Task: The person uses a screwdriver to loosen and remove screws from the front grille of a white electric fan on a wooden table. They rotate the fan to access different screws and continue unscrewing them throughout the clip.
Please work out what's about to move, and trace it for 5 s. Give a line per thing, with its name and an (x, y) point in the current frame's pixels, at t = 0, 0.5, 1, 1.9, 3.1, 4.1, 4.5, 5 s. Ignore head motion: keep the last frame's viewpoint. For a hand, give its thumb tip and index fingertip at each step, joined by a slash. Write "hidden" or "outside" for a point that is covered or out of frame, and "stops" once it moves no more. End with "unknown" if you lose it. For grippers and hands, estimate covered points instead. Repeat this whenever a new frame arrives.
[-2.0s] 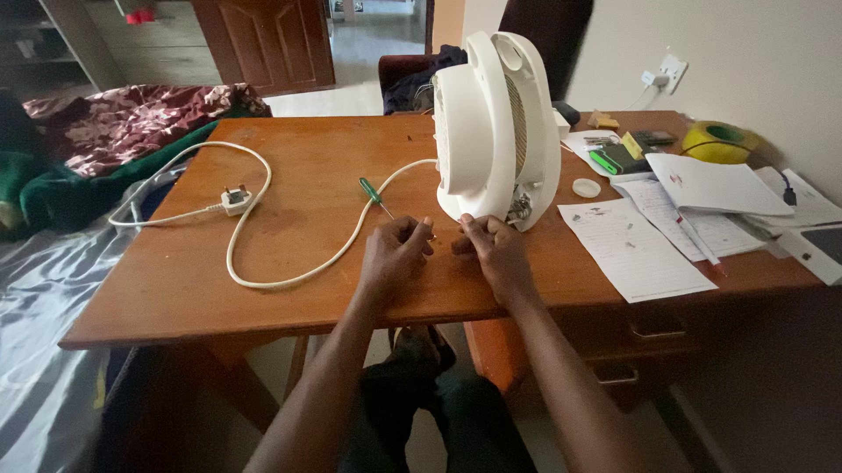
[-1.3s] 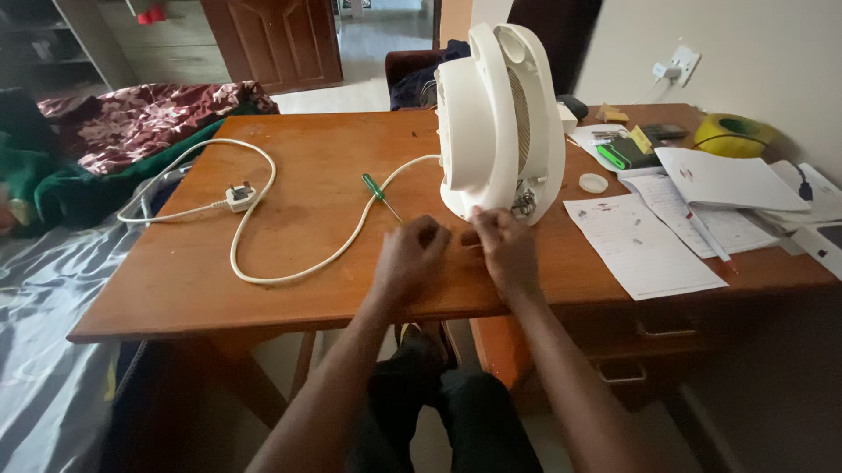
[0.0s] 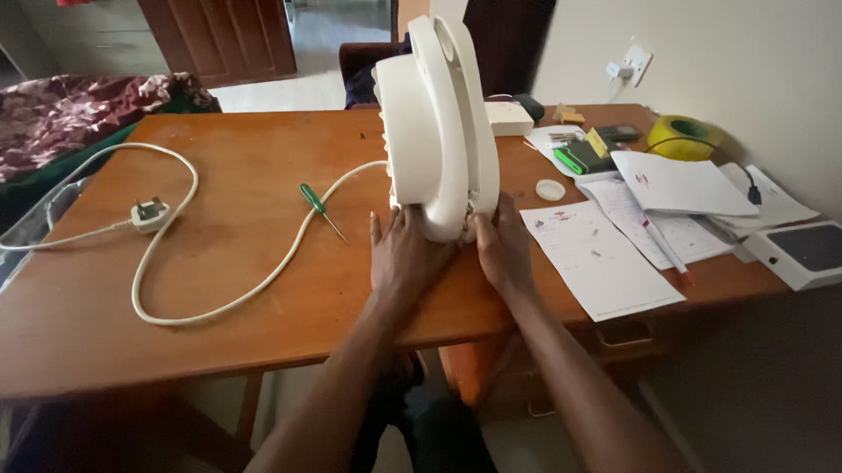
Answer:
left hand: (462, 239)/(412, 193) (451, 232)/(408, 199) (445, 236)/(409, 208) (452, 241)/(407, 196) (449, 240)/(409, 198) (438, 241)/(411, 199) stops
right hand: (480, 216)/(480, 204) (474, 220)/(493, 208) (488, 220)/(495, 214) (468, 219)/(481, 205) (457, 227)/(476, 196) (441, 240)/(477, 211) stops

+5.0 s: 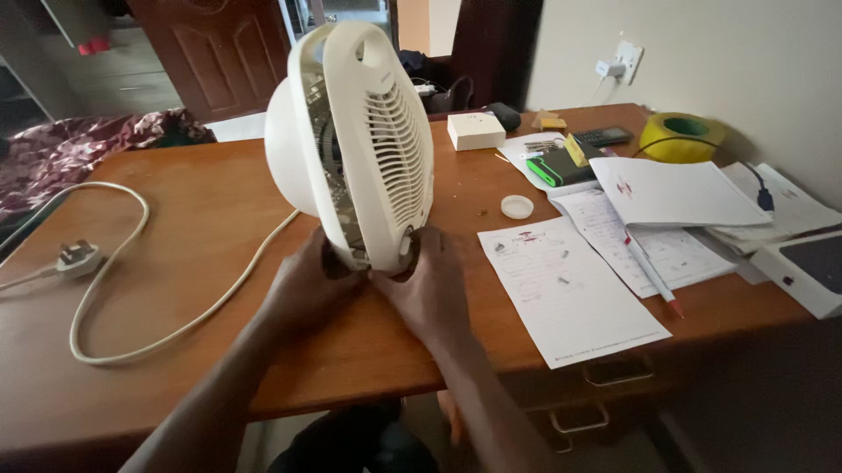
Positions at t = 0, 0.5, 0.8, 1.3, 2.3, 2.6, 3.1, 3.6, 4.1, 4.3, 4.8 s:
white electric fan heater: (353, 147) (339, 142) (341, 142) (348, 136) (372, 143) (396, 152) (387, 176) (348, 175) (341, 185) (334, 190) (325, 188)
left hand: (368, 275)/(345, 228) (350, 267)/(336, 222) (349, 259)/(341, 220) (349, 260)/(331, 218) (343, 271)/(361, 229) (330, 235)/(332, 228) (242, 217)/(314, 204) (270, 238)/(300, 245) (258, 225)/(297, 235) (243, 220)/(283, 225) (284, 252)/(296, 235)
right hand: (371, 275)/(406, 232) (365, 270)/(396, 237) (359, 272)/(403, 189) (364, 267)/(403, 207) (353, 222)/(411, 202) (386, 219)/(439, 208) (417, 215)/(428, 192) (420, 216)/(415, 205) (401, 258)/(411, 202) (406, 219)/(401, 196) (378, 228)/(377, 205)

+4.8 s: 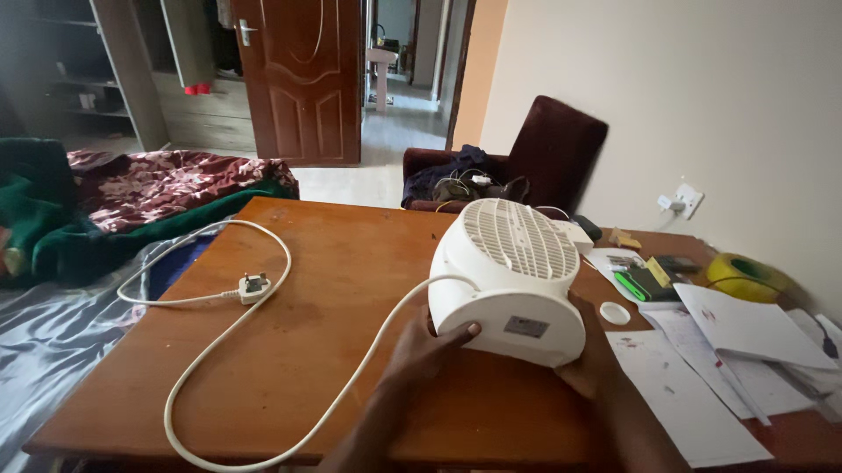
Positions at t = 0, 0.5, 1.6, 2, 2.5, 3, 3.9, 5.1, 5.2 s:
left hand: (476, 328)/(465, 311) (481, 330)/(469, 317) (460, 324)/(463, 319) (468, 321)/(481, 332) (472, 319)/(479, 324) (473, 318)/(476, 321) stops
right hand: (546, 323)/(538, 302) (544, 345)/(542, 303) (574, 315)/(548, 307) (575, 328)/(554, 317) (577, 331)/(571, 322) (578, 342)/(578, 336) (582, 341)/(576, 338) stops

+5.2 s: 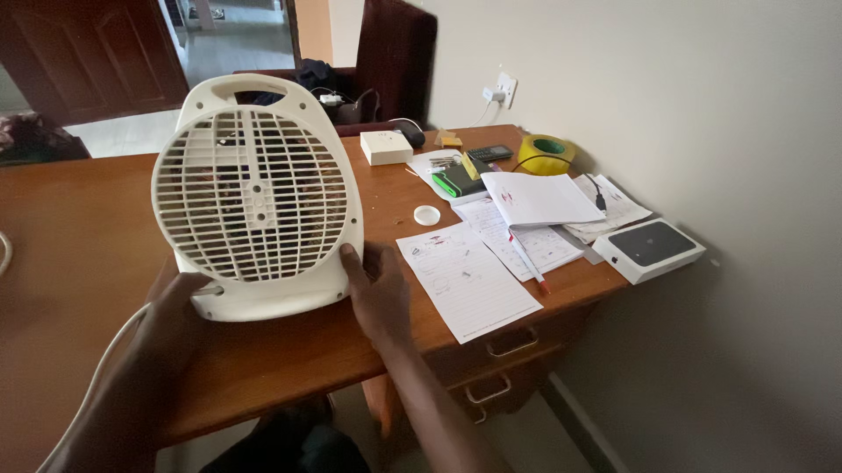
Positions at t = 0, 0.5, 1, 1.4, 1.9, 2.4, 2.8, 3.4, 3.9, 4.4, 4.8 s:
white electric fan heater: (259, 198) (261, 203) (267, 199) (262, 198) (272, 202) (269, 206) (267, 206) (271, 207) (273, 206) (272, 206) (188, 183)
small metal screw: hidden (470, 274) (470, 274) (454, 262) (434, 245) (413, 228) (368, 217) (360, 214) hidden hidden hidden
left hand: (211, 265)/(232, 255) (214, 267)/(234, 254) (214, 270)/(234, 254) (215, 270)/(232, 251) (214, 274)/(229, 253) (215, 274)/(228, 252) (213, 274)/(224, 250) (213, 275)/(225, 247) (214, 270)/(225, 249) (217, 277)/(225, 264) (145, 288)/(140, 268)
right hand: (346, 247)/(356, 248) (347, 251)/(359, 251) (478, 250)/(480, 245) (473, 270)/(465, 266) (479, 278)/(467, 273) (418, 239)/(418, 232) (372, 226)/(373, 222) (361, 226)/(365, 220) (358, 220)/(371, 217) (373, 218)/(350, 212) (293, 197)/(262, 197)

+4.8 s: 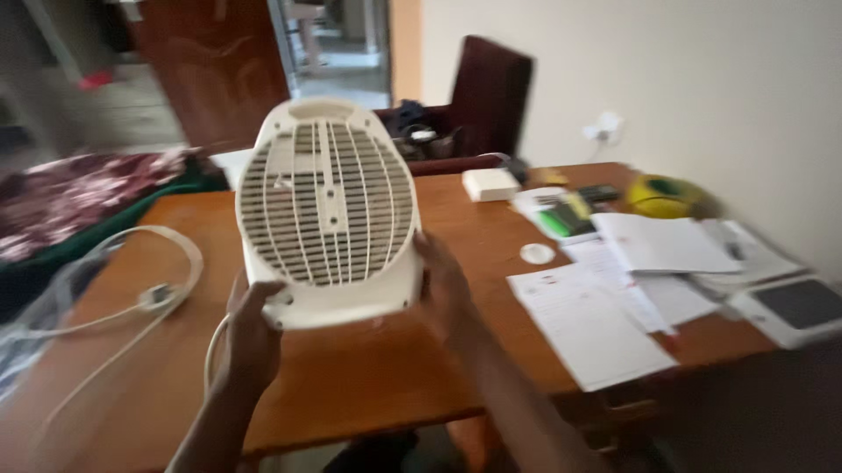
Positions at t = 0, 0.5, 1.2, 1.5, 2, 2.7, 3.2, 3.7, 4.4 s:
white electric fan heater: (329, 215) (159, 216) (246, 259) (253, 257) (250, 265) (253, 259) (241, 255) (239, 251) (247, 258)
green-handled screwdriver: hidden (365, 276) (386, 213) (385, 287) (377, 271) (373, 271) (376, 273) (380, 322) (380, 303)
left hand: (285, 306)/(281, 288) (128, 314)/(141, 287) (182, 329)/(185, 291) (187, 334)/(192, 291) (190, 337)/(203, 304) (154, 323)/(154, 282) (187, 341)/(188, 271) (190, 345)/(185, 276) (196, 330)/(189, 286)
right hand: (420, 232)/(388, 230) (368, 272)/(357, 266) (375, 210)/(375, 205) (355, 232)/(349, 237) (340, 260)/(335, 246) (334, 258)/(329, 242) (330, 251)/(342, 240) (356, 308)/(361, 278) (357, 296)/(368, 293)

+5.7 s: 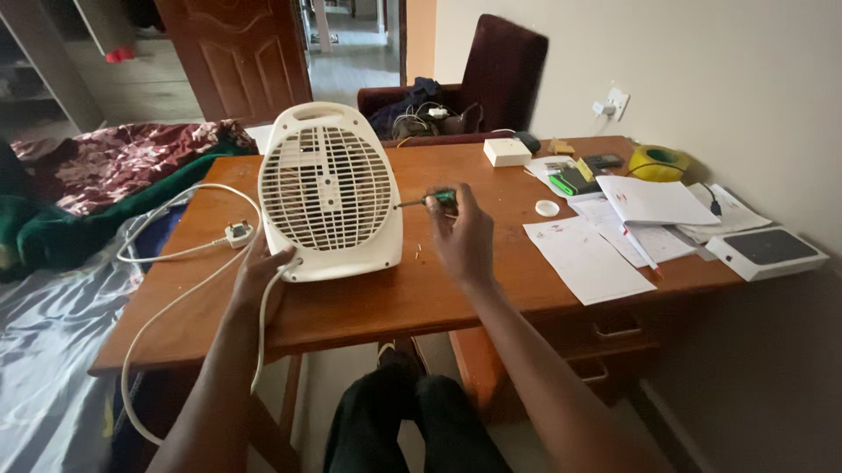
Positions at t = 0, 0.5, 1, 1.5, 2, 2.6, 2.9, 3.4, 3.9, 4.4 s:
green-handled screwdriver: (432, 198) (424, 198) (397, 206) (408, 217) (410, 215) (410, 223) (410, 219) (427, 213) (419, 213) (399, 217)
left hand: (295, 247)/(289, 207) (294, 246)/(287, 206) (292, 249)/(281, 205) (278, 244)/(286, 220) (297, 104)/(284, 103) (404, 158)/(359, 134) (398, 149)/(358, 105) (384, 145)/(357, 109) stops
right hand: (427, 197)/(438, 197) (418, 199)/(427, 193) (388, 212)/(388, 194) (391, 212)/(397, 193) (385, 218)/(397, 198) (384, 223)/(404, 202) (402, 218)/(405, 199) (421, 214)/(428, 210) (411, 216)/(416, 211) (389, 217)/(393, 209)

